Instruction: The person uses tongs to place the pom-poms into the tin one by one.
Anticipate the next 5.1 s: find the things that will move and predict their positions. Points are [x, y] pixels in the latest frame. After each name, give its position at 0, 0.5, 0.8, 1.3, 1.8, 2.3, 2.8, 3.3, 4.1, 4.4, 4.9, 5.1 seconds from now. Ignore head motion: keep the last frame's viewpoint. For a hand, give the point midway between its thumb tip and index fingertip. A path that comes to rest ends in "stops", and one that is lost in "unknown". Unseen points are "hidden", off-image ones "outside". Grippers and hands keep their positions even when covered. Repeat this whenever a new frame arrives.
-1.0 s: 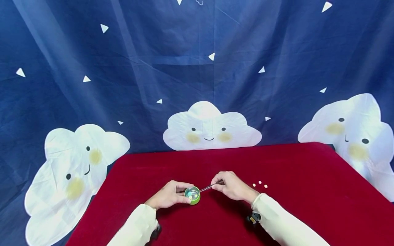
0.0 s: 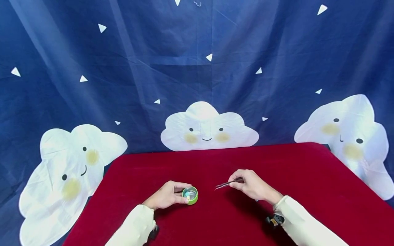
metal tweezers: [228, 183] [237, 181] [240, 182] [249, 180] [256, 179] [261, 179] [265, 179] [266, 180] [258, 178] [252, 178] [244, 176] [239, 176]
peach pom-pom: [251, 185] [251, 185] [251, 185] [251, 185] [251, 185] [251, 185] [251, 185] [251, 185] [243, 182] [238, 182] [229, 180] [225, 181]
right hand: [230, 186] [238, 185] [241, 185] [249, 184] [256, 183] [262, 183] [265, 183] [266, 184] [259, 181] [253, 180] [245, 179] [240, 179]

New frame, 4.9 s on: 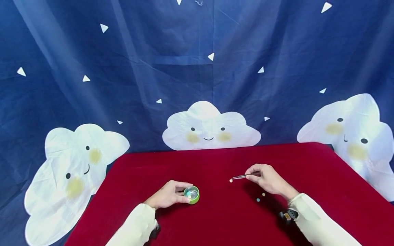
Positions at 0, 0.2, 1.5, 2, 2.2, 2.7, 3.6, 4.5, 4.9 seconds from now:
metal tweezers: [245, 176] [240, 176] [217, 179] [211, 183] [209, 183] [213, 184] [231, 180] [248, 180] [259, 182]
peach pom-pom: [231, 180] [226, 181] [204, 186] [198, 190] [196, 191] hidden hidden hidden hidden
right hand: [246, 179] [241, 179] [218, 182] [211, 186] [210, 186] [213, 187] [232, 183] [249, 183] [259, 186]

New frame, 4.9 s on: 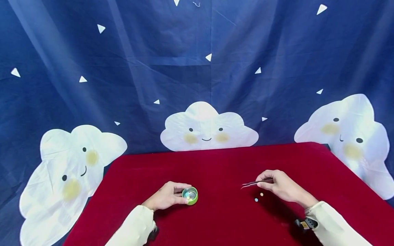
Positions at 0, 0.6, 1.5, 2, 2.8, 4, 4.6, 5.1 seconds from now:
metal tweezers: [257, 182] [266, 184] [278, 188] [278, 189] [270, 184] [241, 179] [228, 178] [215, 180]
pale yellow pom-pom: [262, 195] [262, 195] [262, 195] [262, 194] [254, 188] [227, 185] [214, 185] [203, 187]
right hand: [257, 186] [266, 188] [280, 192] [279, 192] [270, 186] [243, 183] [229, 181] [216, 183]

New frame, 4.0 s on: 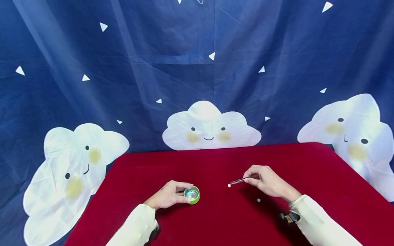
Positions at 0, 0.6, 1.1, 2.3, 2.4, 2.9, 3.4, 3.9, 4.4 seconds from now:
metal tweezers: [244, 179] [230, 178] [218, 180] [216, 184] [218, 183] [237, 182] [253, 183] [264, 184] [271, 188]
pale yellow pom-pom: [229, 185] [216, 185] [205, 187] hidden hidden hidden hidden hidden hidden
right hand: [245, 183] [231, 181] [218, 183] [216, 187] [219, 186] [238, 185] [255, 187] [264, 188] [272, 191]

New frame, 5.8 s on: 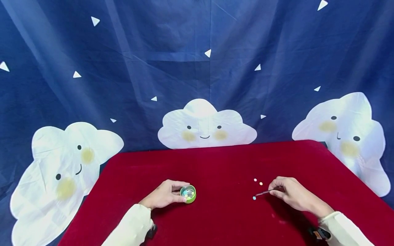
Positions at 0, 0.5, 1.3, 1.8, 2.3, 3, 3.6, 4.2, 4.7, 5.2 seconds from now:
metal tweezers: [270, 191] [267, 188] [236, 178] [220, 177] [208, 179] [205, 181] [208, 181] [219, 177] [234, 175] [248, 174]
light blue pom-pom: [254, 197] [252, 195] [222, 186] [207, 186] [196, 189] hidden hidden hidden hidden hidden
right hand: [270, 194] [267, 191] [237, 182] [221, 180] [208, 182] [204, 185] [208, 184] [220, 181] [235, 179] [249, 178]

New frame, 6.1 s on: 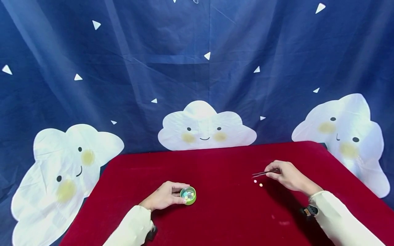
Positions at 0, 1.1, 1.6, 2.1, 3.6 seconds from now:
metal tweezers: [265, 172] [269, 175] [261, 173] [251, 172] [218, 175]
pale pink pom-pom: [255, 181] [255, 181] [247, 179] [238, 178] [205, 184]
right hand: [266, 176] [270, 178] [262, 176] [253, 175] [218, 178]

